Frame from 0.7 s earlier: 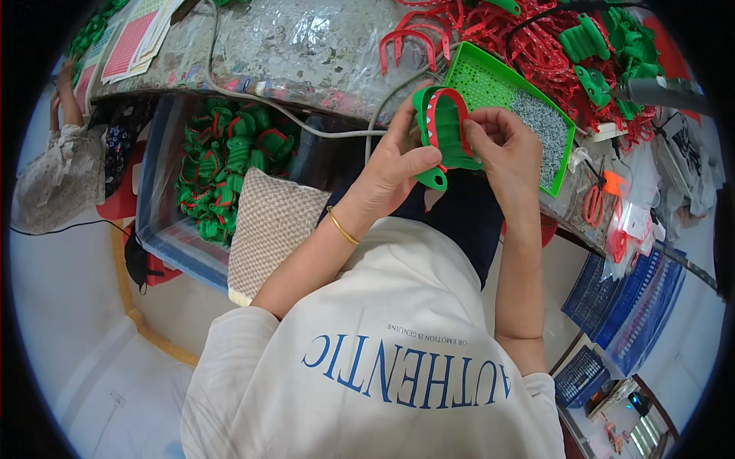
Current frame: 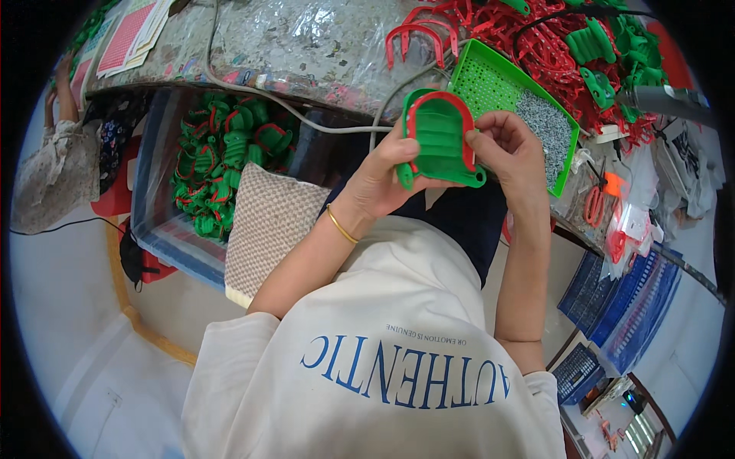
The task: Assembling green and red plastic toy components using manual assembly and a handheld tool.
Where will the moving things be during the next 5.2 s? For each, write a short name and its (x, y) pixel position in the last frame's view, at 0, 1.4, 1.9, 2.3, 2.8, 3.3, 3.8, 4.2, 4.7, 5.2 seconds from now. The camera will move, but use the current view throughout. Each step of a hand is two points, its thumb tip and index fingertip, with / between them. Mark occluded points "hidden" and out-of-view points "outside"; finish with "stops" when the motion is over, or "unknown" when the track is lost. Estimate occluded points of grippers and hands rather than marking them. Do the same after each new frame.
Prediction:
green plastic toy jaw with red teeth trim: (439, 139) (466, 190) (466, 191) (464, 189) (462, 188) (461, 185) stops
gray electric screwdriver: (668, 102) (678, 165) (585, 121) (576, 114) (573, 115) (603, 150) (591, 149) (590, 165) (589, 124) (572, 117)
left hand: (420, 147)/(440, 104) (445, 172)/(487, 180) (446, 172)/(485, 184) unknown
right hand: (468, 132)/(475, 125) (701, 206)/(688, 150) (541, 85)/(548, 83) (534, 82)/(538, 80) (531, 82)/(537, 82) (578, 107)/(576, 105) (560, 108)/(557, 109) (562, 119)/(554, 130) (556, 87)/(564, 82) (533, 84)/(537, 81)

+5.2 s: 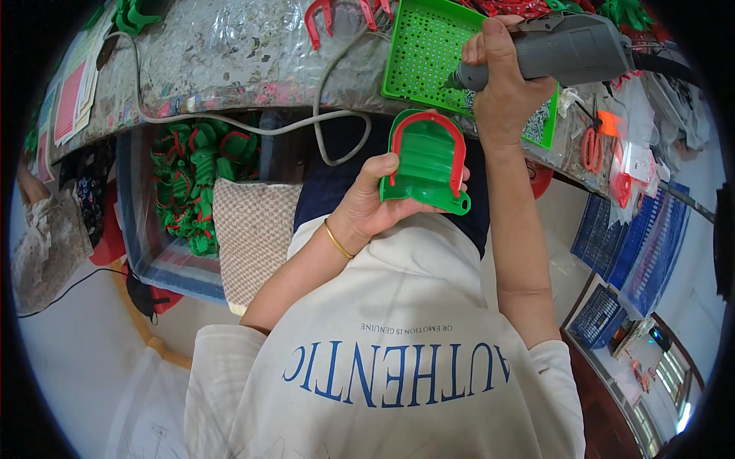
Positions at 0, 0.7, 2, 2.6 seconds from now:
green plastic toy jaw with red teeth trim: (425, 156) (424, 148) (420, 153) (402, 148)
gray electric screwdriver: (548, 55) (644, 122) (632, 179) (560, 55)
right hand: (488, 23)/(492, 18) (627, 75)/(612, 56) (610, 160)/(589, 122) (493, 26)/(496, 21)

